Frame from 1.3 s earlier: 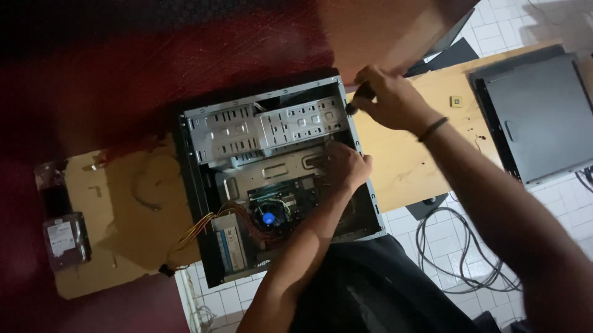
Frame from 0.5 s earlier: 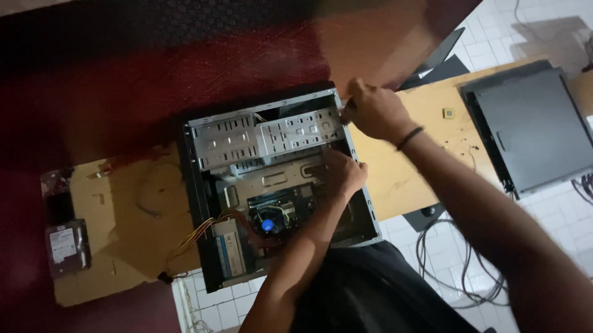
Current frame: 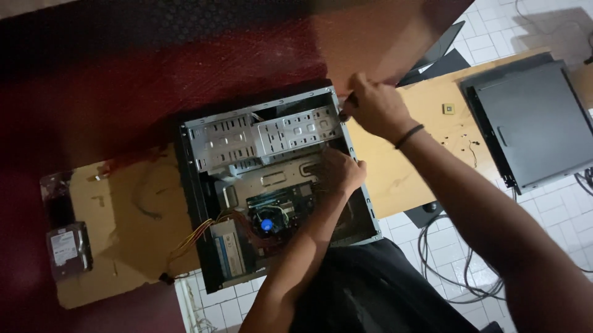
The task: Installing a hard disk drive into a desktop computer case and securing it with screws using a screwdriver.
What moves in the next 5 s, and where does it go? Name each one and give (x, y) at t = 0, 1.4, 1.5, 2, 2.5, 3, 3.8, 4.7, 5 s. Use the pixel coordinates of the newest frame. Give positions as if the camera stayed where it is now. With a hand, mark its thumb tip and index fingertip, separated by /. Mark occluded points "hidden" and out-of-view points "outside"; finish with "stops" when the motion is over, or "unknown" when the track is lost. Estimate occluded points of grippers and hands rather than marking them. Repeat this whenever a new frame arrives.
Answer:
screwdriver with black and red handle: (346, 112) (344, 111) (343, 108) (346, 113) (341, 113) (347, 109) (355, 93) (347, 94) (338, 97)
left hand: (360, 162)/(330, 151) (337, 166)/(325, 157) (335, 163)/(325, 158) (341, 156)/(325, 158) (319, 129)/(314, 149) stops
right hand: (343, 111)/(345, 88) (341, 111)/(349, 92) (336, 119)/(341, 96) (334, 119)/(344, 97) (334, 112)/(336, 92) (339, 119)/(340, 98) (358, 91)/(368, 77) (352, 89)/(359, 74) (335, 101)/(338, 79)

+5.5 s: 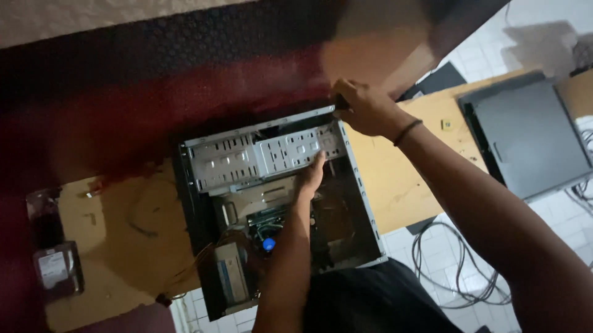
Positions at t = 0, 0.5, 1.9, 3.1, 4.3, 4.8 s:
screwdriver with black and red handle: (338, 107) (338, 107) (347, 112) (447, 216) (425, 232) (414, 244)
left hand: (324, 149)/(314, 162) (321, 150)/(312, 162) (325, 149)/(317, 164) (335, 167)/(331, 174) (163, 260)/(181, 275) (192, 292)/(205, 286)
right hand: (333, 118)/(336, 97) (335, 111)/(344, 100) (342, 104)/(361, 89) (467, 220)/(462, 225) (419, 212)/(422, 212) (383, 207)/(384, 204)

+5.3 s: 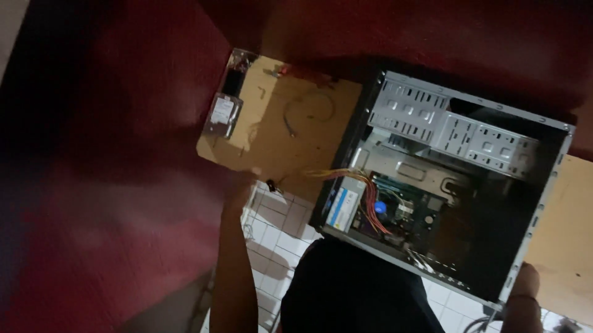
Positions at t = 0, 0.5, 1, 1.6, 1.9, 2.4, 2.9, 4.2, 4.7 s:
screwdriver with black and red handle: (503, 318) (480, 318) outside (503, 287) (534, 302) (502, 304) outside outside outside
hard disk drive: (223, 115) (223, 112) (227, 123) (216, 176) (278, 183) (464, 228) (529, 244) (566, 274) (565, 263)
left hand: (257, 173)/(258, 175) (227, 114)/(207, 107) (244, 135)/(212, 119) (248, 187)/(245, 168) (293, 209)/(305, 191) (444, 262)/(486, 229) (505, 253)/(547, 255) (558, 298)/(568, 286) outside
right hand: (512, 269)/(512, 272) (476, 316)/(477, 320) (505, 326)/outside (491, 271)/(490, 277) (514, 285)/(515, 293) (492, 278)/(499, 282) (581, 277)/(582, 284) outside outside

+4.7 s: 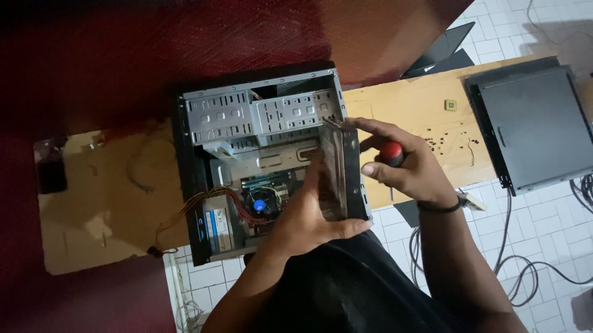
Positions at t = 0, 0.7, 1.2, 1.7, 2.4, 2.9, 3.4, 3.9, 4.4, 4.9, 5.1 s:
screwdriver with black and red handle: (391, 162) (404, 192) (399, 200) (384, 204) (384, 202) (384, 202) (381, 196) (380, 188) stops
hard disk drive: (341, 174) (328, 181) (315, 178) (325, 172) (312, 151) (243, 152) (304, 173) (311, 166) (316, 162) stops
left hand: (368, 227)/(335, 144) (355, 219)/(326, 141) (338, 235)/(327, 161) (335, 235)/(337, 177) (303, 162)/(331, 148) (296, 178)/(227, 139) (324, 166)/(306, 169) (327, 160)/(316, 162) (327, 156)/(322, 157) (333, 153)/(318, 142) (334, 153)/(317, 140)
right hand: (359, 167)/(355, 119) (380, 169)/(383, 162) (380, 177)/(384, 174) (371, 186)/(375, 184) (371, 182)/(376, 183) stops

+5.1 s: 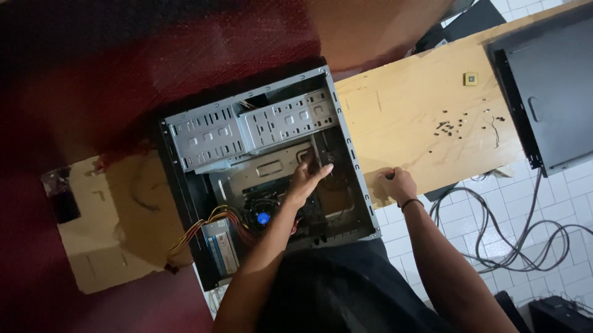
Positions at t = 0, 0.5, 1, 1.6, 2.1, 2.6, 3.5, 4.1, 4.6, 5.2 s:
hard disk drive: (321, 170) (320, 163) (317, 157) (317, 153) (319, 149) (319, 146) stops
left hand: (335, 164)/(317, 145) (332, 164)/(310, 149) (325, 148)/(310, 139) (321, 163)/(305, 142) (317, 158)/(308, 138) (319, 157)/(308, 135) (322, 143)/(302, 139) (325, 147)/(306, 140) stops

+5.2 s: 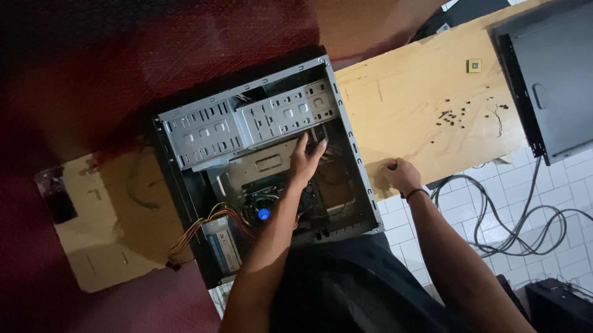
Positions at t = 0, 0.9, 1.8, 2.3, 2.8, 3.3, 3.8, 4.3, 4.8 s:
left hand: (323, 143)/(305, 133) (325, 140)/(304, 133) (325, 141)/(305, 135) (323, 142)/(303, 135) (324, 140)/(303, 132) (324, 137)/(305, 131) (325, 134)/(307, 127) (326, 143)/(303, 134) (321, 129)/(305, 123)

